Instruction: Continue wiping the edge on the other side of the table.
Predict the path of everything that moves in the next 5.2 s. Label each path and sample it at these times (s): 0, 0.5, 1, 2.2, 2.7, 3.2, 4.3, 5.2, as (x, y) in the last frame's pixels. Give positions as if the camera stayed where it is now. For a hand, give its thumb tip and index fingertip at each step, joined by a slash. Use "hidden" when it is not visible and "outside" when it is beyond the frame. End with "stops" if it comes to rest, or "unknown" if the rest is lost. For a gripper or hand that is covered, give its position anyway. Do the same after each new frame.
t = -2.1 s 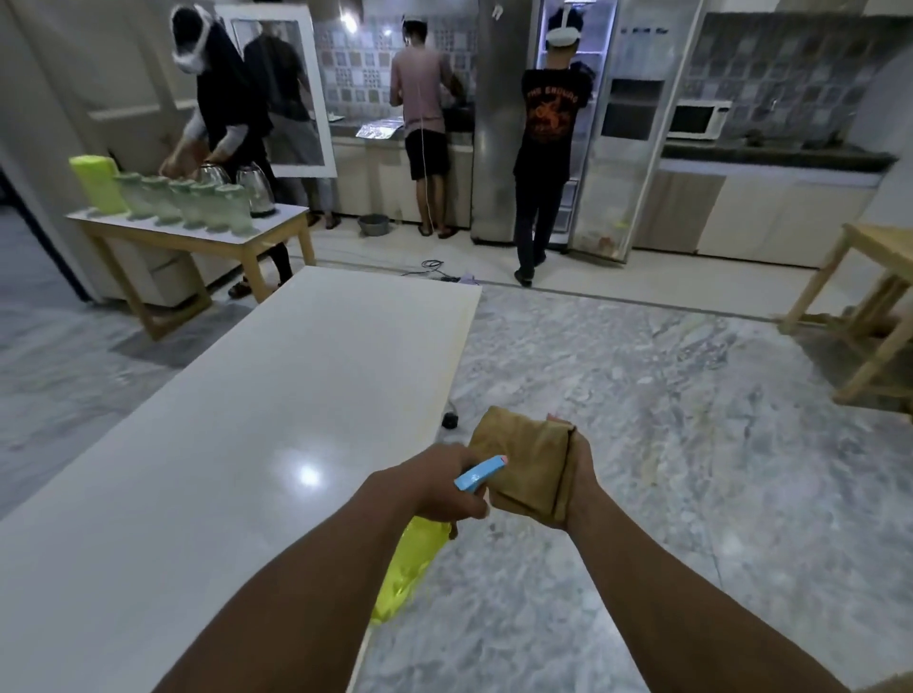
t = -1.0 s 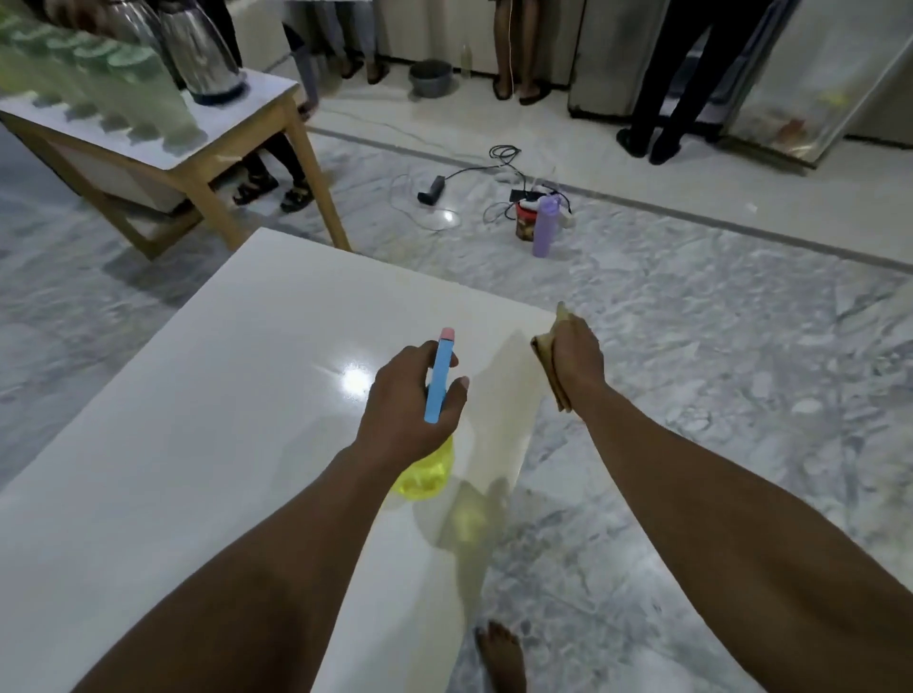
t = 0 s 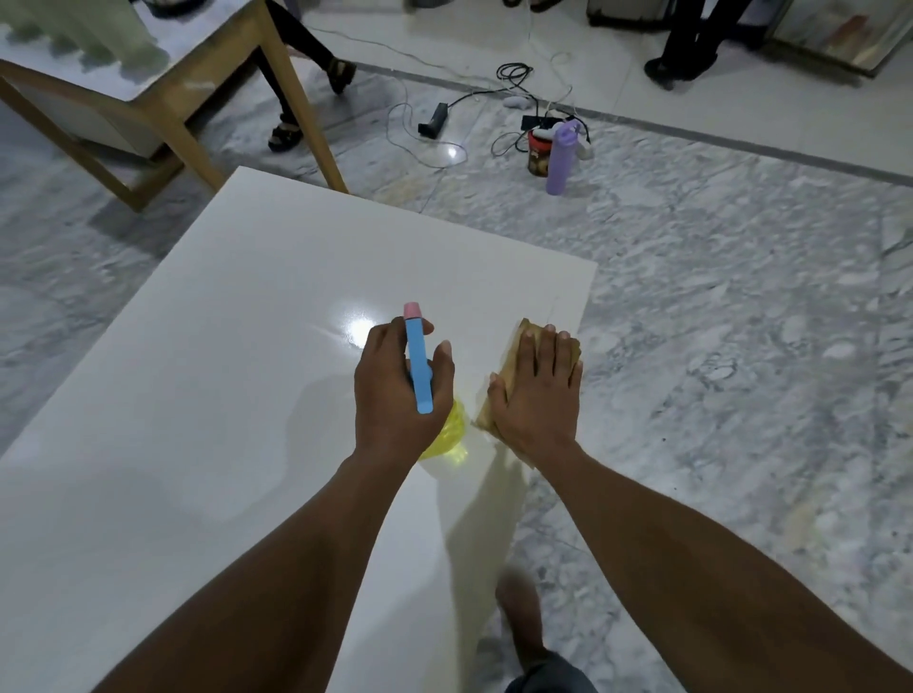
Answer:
yellow spray bottle with blue trigger head: (432, 412) (404, 554) (404, 548) outside outside outside hidden hidden
folded brown cloth: (522, 372) (485, 515) (469, 557) outside outside outside outside hidden
left hand: (445, 345)/(426, 332) (421, 482)/(397, 460) (422, 476)/(405, 454) outside outside outside unknown
right hand: (499, 376)/(534, 338) (463, 542)/(478, 488) (466, 586)/(460, 528) outside/(417, 679) outside outside outside unknown

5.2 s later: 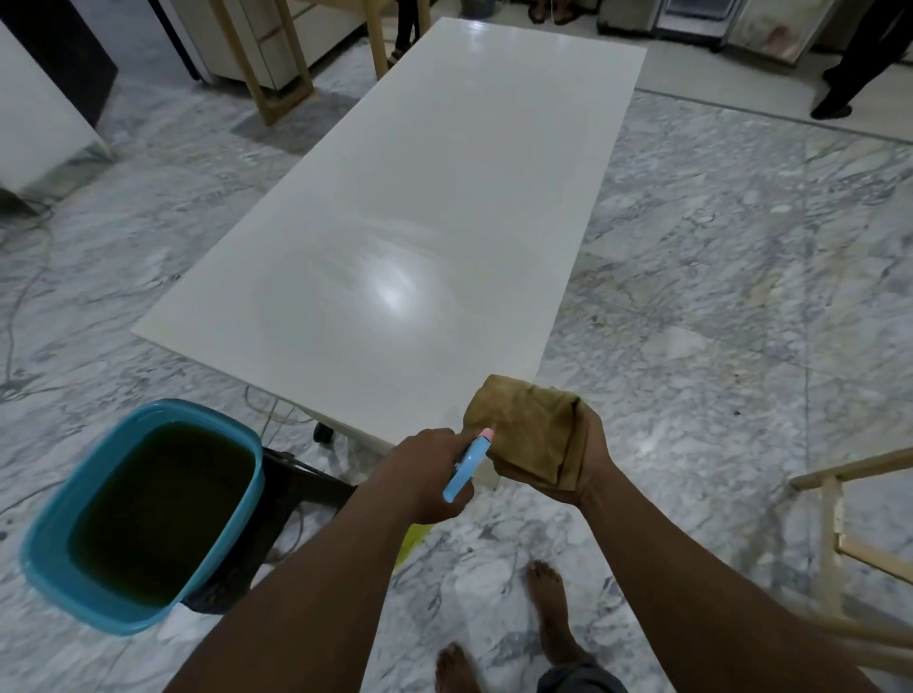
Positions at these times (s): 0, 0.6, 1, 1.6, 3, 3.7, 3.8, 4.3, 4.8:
yellow spray bottle with blue trigger head: (432, 507) (415, 476) (400, 490) (403, 516) (685, 175) (656, 47) (655, 36) (641, 23) (637, 25)
folded brown cloth: (528, 429) (500, 350) (495, 397) (488, 499) (736, 125) (690, 60) (682, 58) (651, 36) (641, 46)
left hand: (471, 477)/(475, 453) (445, 415)/(439, 400) (428, 426)/(423, 413) (437, 452)/(431, 437) (721, 153)/(719, 140) (674, 18)/(668, 14) (671, 11)/(664, 7) (647, 6)/outside (640, 7)/outside
right hand: (562, 404)/(513, 407) (495, 352)/(502, 338) (469, 432)/(487, 398) (509, 468)/(491, 477) (769, 90)/(719, 110) (719, 29)/(681, 49) (697, 44)/(675, 53) (645, 48)/(644, 37) (636, 57)/(640, 46)

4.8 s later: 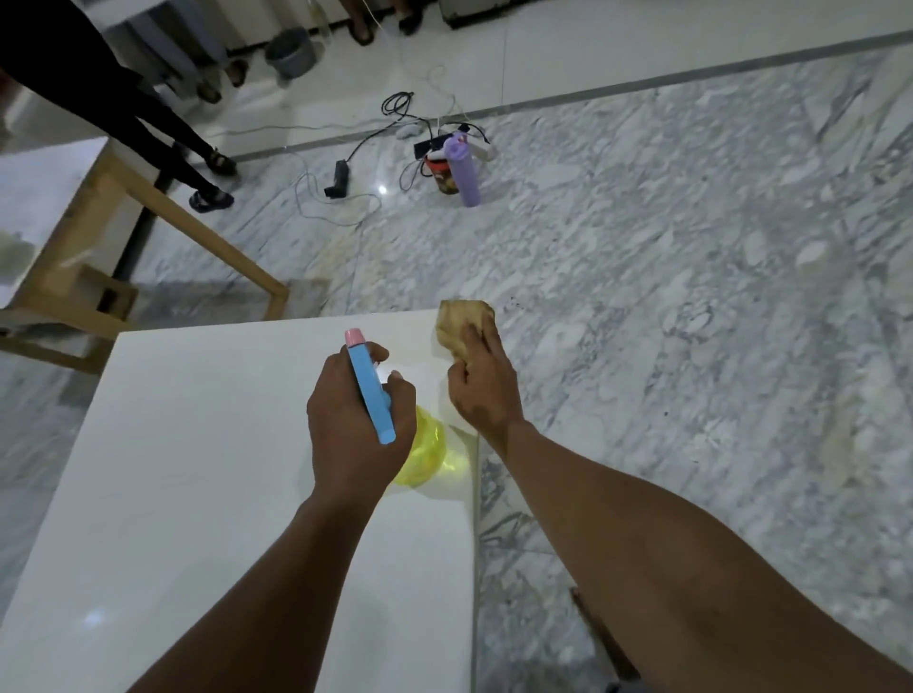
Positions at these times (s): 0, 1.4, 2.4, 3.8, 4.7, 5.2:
yellow spray bottle with blue trigger head: (405, 436) outside outside hidden hidden hidden
folded brown cloth: (464, 329) (445, 554) outside outside hidden hidden
left hand: (396, 378)/(380, 357) outside outside unknown
right hand: (462, 365)/(463, 322) (439, 614)/(434, 556) outside outside unknown

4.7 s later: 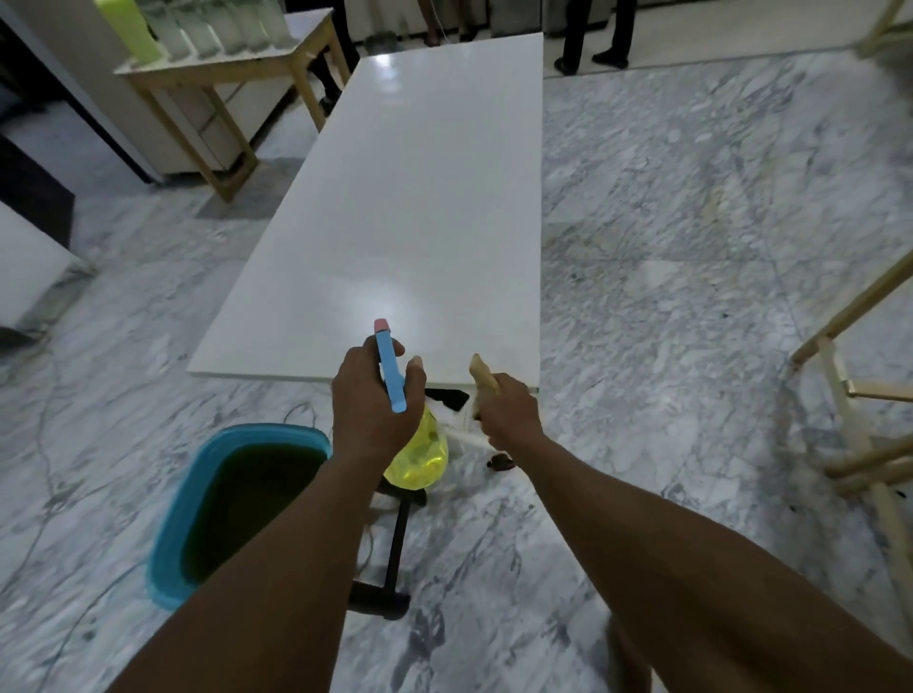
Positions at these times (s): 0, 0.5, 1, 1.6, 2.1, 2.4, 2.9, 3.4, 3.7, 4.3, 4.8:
yellow spray bottle with blue trigger head: (411, 432) (225, 450) (108, 354) outside outside outside (31, 263) (121, 213) (169, 224) (184, 253) (186, 267)
folded brown cloth: (485, 379) (335, 360) (194, 271) (69, 318) (66, 281) (50, 271) (68, 259) (173, 229) (216, 248) (196, 307) (242, 356)
left hand: (413, 357)/(399, 353) (240, 359)/(223, 356) (123, 272)/(105, 271) outside outside (3, 238)/(18, 227) (43, 217)/(60, 207) (139, 180)/(152, 172) (187, 202)/(207, 191) (184, 253)/(210, 248) (194, 264)/(211, 259)
right hand: (477, 381)/(474, 402) (350, 343)/(328, 350) (204, 239)/(184, 255) (79, 271)/(58, 294) (61, 229)/(60, 258) (61, 225)/(42, 252) (47, 233)/(90, 242) (171, 192)/(191, 214) (215, 228)/(231, 239) (193, 302)/(210, 307) (219, 358)/(250, 346)

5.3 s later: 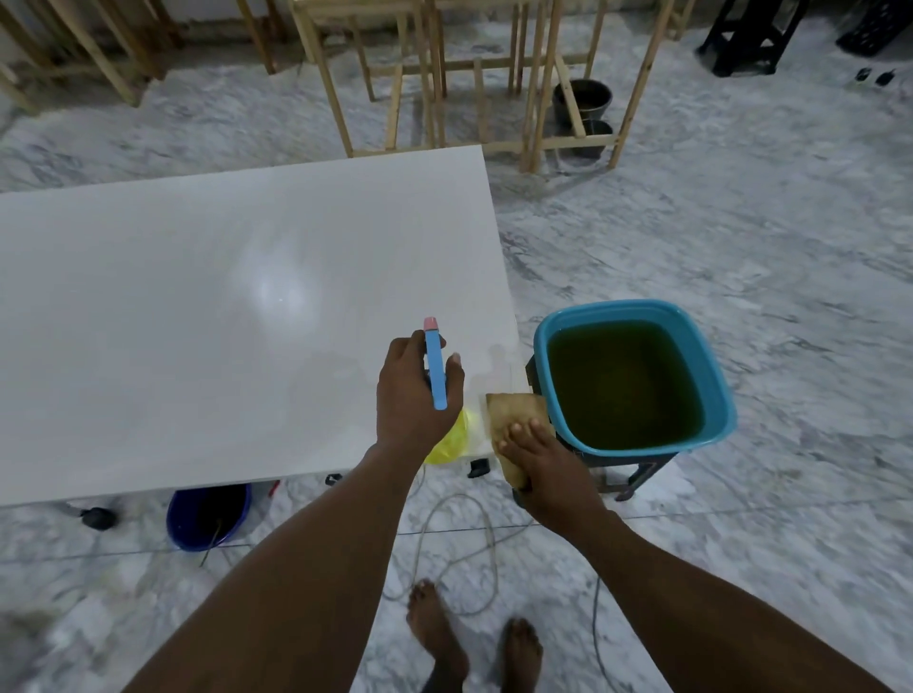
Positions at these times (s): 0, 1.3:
yellow spray bottle with blue trigger head: (444, 417) (389, 368)
folded brown cloth: (516, 429) (461, 362)
left hand: (454, 358)/(439, 346) (416, 310)/(393, 303)
right hand: (517, 490)/(499, 440) (435, 429)/(446, 365)

